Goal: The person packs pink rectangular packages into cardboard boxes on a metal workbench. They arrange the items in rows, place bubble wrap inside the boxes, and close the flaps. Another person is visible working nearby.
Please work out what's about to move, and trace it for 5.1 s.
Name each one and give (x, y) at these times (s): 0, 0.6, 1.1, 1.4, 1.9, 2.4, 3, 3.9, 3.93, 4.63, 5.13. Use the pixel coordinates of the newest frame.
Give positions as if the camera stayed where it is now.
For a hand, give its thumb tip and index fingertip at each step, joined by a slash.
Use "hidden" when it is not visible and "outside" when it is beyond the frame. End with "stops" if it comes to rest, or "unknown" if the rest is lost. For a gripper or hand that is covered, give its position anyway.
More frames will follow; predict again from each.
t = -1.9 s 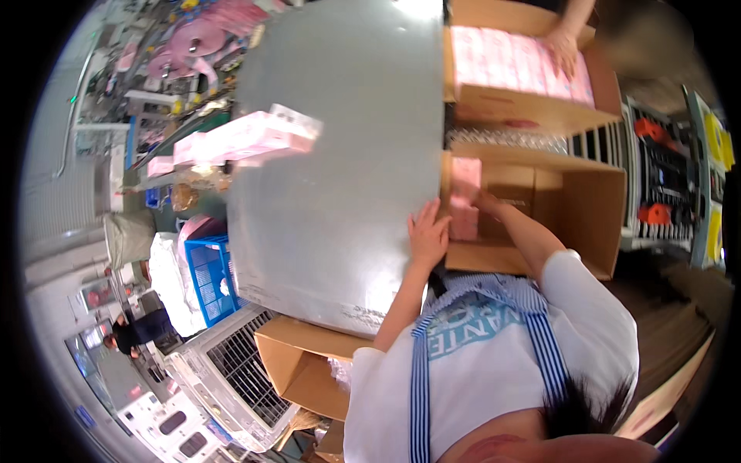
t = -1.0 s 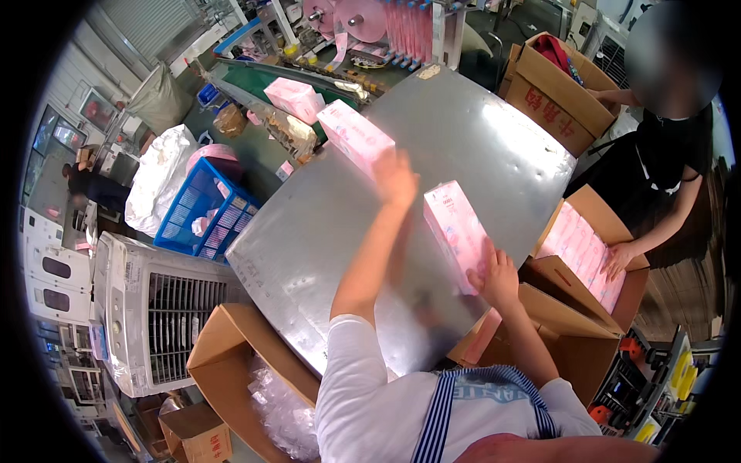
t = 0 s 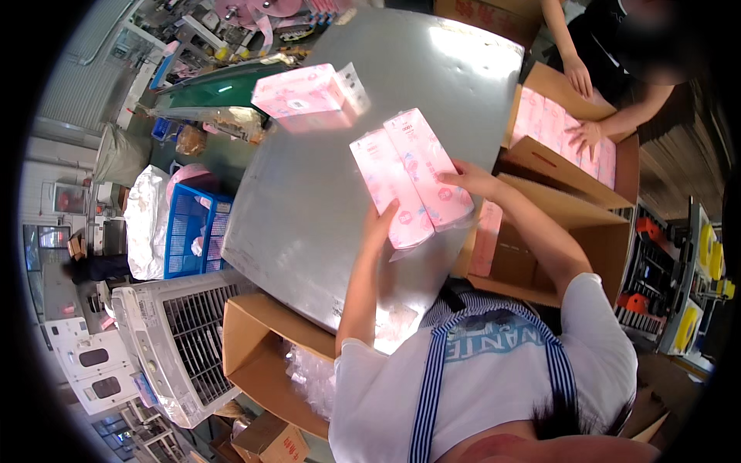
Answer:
pink tissue pack: (428, 166) (558, 252) (528, 248) stops
pink tissue pack: (391, 188) (521, 241) (507, 241) stops
small clear plastic pieces: hidden hidden hidden hidden hidden hidden (332, 368) (470, 257) (475, 252) (511, 235) (503, 276)
left hand: (396, 200)/(388, 193) (514, 266)/(510, 247) (443, 247)/(439, 235) (337, 364)/(320, 365) (351, 352)/(342, 353) (350, 363)/(330, 359) (344, 365)/(330, 358) (477, 263)/(465, 243) (485, 256)/(473, 235) (337, 298)/(329, 292) (340, 358)/(331, 370)
right hand: (442, 177)/(441, 161) (551, 263)/(547, 245) (520, 272)/(526, 251) (516, 279)/(515, 265) (533, 265)/(525, 262) (519, 256)/(515, 254) (517, 259)/(514, 256) (484, 248)/(471, 243) (488, 245)/(474, 239) (505, 232)/(506, 229) (502, 284)/(504, 282)

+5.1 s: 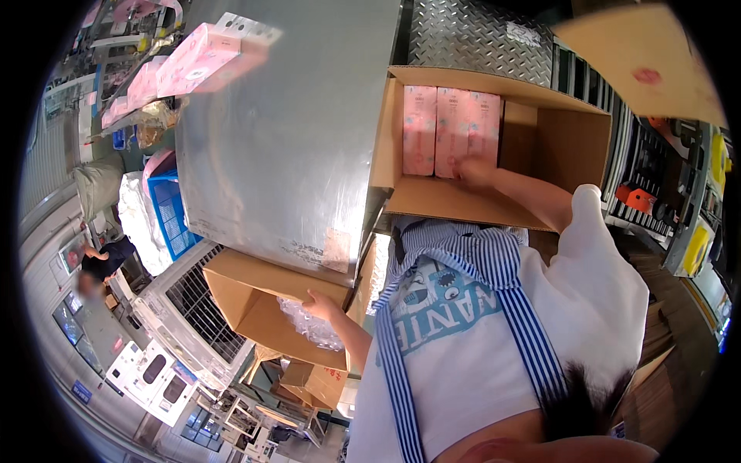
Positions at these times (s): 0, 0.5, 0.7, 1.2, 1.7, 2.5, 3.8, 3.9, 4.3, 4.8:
pink tissue pack: (199, 60) (199, 60) (199, 60) (238, 42) (247, 45) (258, 106) (535, 139) (538, 135) (518, 106) hidden
pink tissue pack: (146, 81) (146, 81) (146, 81) (146, 81) (159, 86) (244, 142) (506, 126) (506, 126) (506, 126) hidden
pink tissue pack: (118, 109) (118, 109) (118, 109) (118, 109) (118, 109) (118, 109) (212, 54) (217, 57) (262, 26) (241, 26)
pink tissue pack: hidden hidden hidden (151, 87) (151, 87) (151, 87) (151, 87) (151, 87) (151, 87) (232, 55)
small clear plastic pieces: (459, 170) (424, 113) (414, 136) hidden hidden hidden hidden hidden hidden hidden
left hand: (309, 289)/(308, 301) (316, 293)/(311, 302) (321, 296)/(316, 304) (249, 88)/(227, 59) (200, 35)/(199, 33) (285, 158)/(263, 136) (259, 42)/(242, 34) (235, 37)/(219, 36) (246, 24)/(239, 18) (233, 40)/(231, 34)
right hand: (458, 181)/(461, 177) (417, 115)/(421, 114) (413, 128)/(414, 139) (407, 88)/(414, 92) (304, 34)/outside (298, 115)/(290, 71) (514, 108)/(520, 101) (500, 117)/(500, 103) (322, 55)/(312, 33) (272, 51)/(263, 29)

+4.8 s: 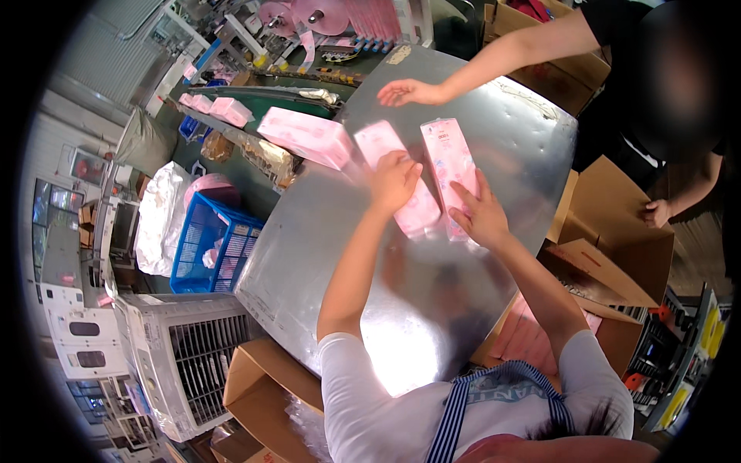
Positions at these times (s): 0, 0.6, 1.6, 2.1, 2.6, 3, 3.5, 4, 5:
pink tissue pack: (452, 174) (447, 172) (393, 325) (396, 325) (396, 329) (396, 329) (404, 321) (514, 372) (522, 319)
pink tissue pack: (397, 176) (413, 188) (377, 355) (378, 354) (375, 357) (375, 357) (376, 347) (460, 371) (516, 319)
pink tissue pack: (306, 137) (362, 185) (302, 402) (304, 387) (341, 381) (347, 380) (342, 371) (411, 354) (507, 321)
pink tissue pack: (232, 111) (232, 111) (232, 111) (339, 178) (413, 294) (413, 294) (430, 289) (571, 372) (554, 332)
pink tissue pack: (203, 104) (203, 104) (203, 104) (203, 104) (203, 104) (327, 184) (454, 269) (626, 385) (587, 347)
left hand: (414, 166)/(409, 155) (400, 206)/(395, 207) (388, 338)/(356, 316) (387, 338)/(357, 317) (346, 382)/(335, 375) (347, 383)/(340, 375) (331, 371)/(341, 359) (430, 310)/(447, 315) (502, 339)/(502, 322)
right hand: (454, 211)/(456, 184) (450, 206)/(452, 179) (382, 226)/(363, 201) (386, 175)/(399, 149) (420, 261)/(413, 219) (375, 195)/(376, 148) (468, 272)/(464, 242) (627, 325)/(610, 331) (613, 360)/(629, 351)

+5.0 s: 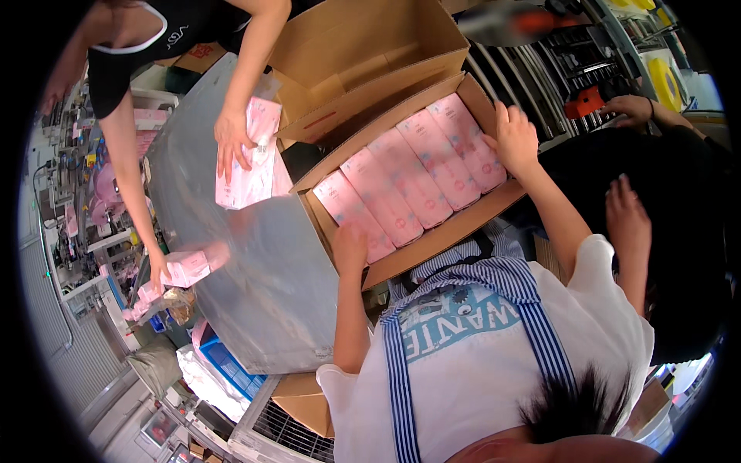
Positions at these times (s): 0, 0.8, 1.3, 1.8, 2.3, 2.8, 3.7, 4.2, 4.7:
brown cardboard box: (411, 179) (428, 165) (440, 138) (437, 152) (449, 152) (442, 149) (443, 141) (442, 145) (449, 148)
left hand: (364, 232)/(352, 221) (343, 214)/(323, 214) (404, 186)/(383, 163) (397, 195)/(366, 191) (375, 189)/(368, 193) (377, 175)/(365, 174) (372, 173)/(363, 175) (371, 177)/(363, 179) (387, 177)/(374, 179)
right hand: (495, 129)/(499, 105) (483, 172)/(484, 148) (476, 171)/(464, 133) (420, 123)/(422, 96) (467, 125)/(486, 105) (620, 152)/(596, 135) unknown

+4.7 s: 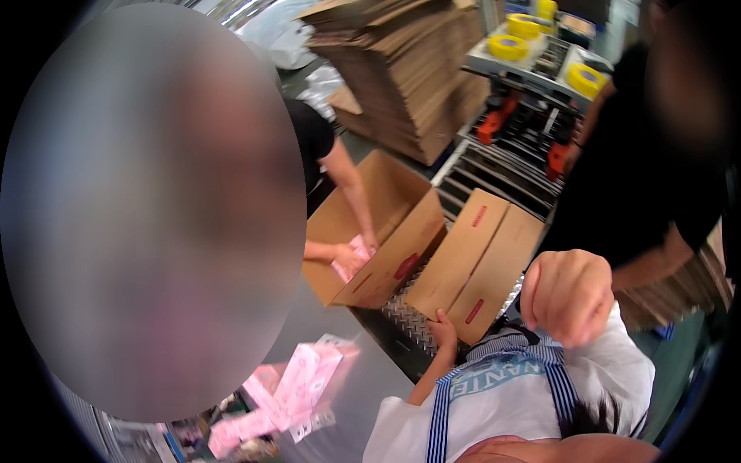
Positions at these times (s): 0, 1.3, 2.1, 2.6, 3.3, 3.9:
brown cardboard box: (477, 264) (472, 265) (473, 267) (482, 253) (510, 153) (518, 133)
left hand: (440, 310)/(431, 317) (433, 313)/(428, 320) (432, 318)/(425, 324) (456, 318)/(437, 326) (493, 185)/(471, 190) (483, 311)/(478, 311)
right hand: (579, 343)/(567, 339) (464, 298)/(465, 302) (503, 225)/(503, 215) (479, 197)/(488, 195) (505, 140)/(512, 129) (505, 326)/(506, 325)

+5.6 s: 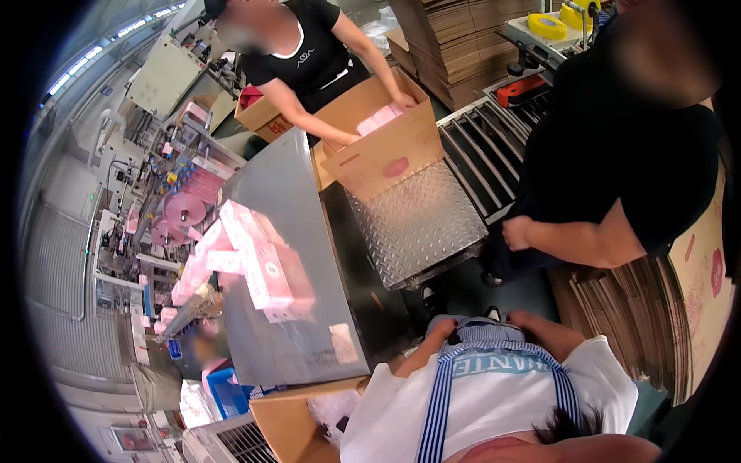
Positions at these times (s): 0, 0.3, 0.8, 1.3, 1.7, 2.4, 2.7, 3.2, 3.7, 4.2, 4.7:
left hand: (454, 325)/(454, 322) (447, 338)/(444, 337) (467, 353)/(465, 352) (481, 399)/(482, 402) (533, 418)/(534, 417) outside/(511, 459) outside (525, 456)/(525, 448) (523, 451)/(521, 445) (539, 455)/(537, 450) (529, 460)/(526, 457)
right hand: (504, 326)/(507, 323) (506, 325)/(506, 321) (522, 321)/(521, 317) (505, 323)/(505, 321) (550, 314)/(549, 310) (513, 419)/(514, 415) outside/(524, 456) (536, 445)/(529, 443) (526, 447)/(525, 450) (529, 446)/(533, 444) (521, 434)/(521, 436)

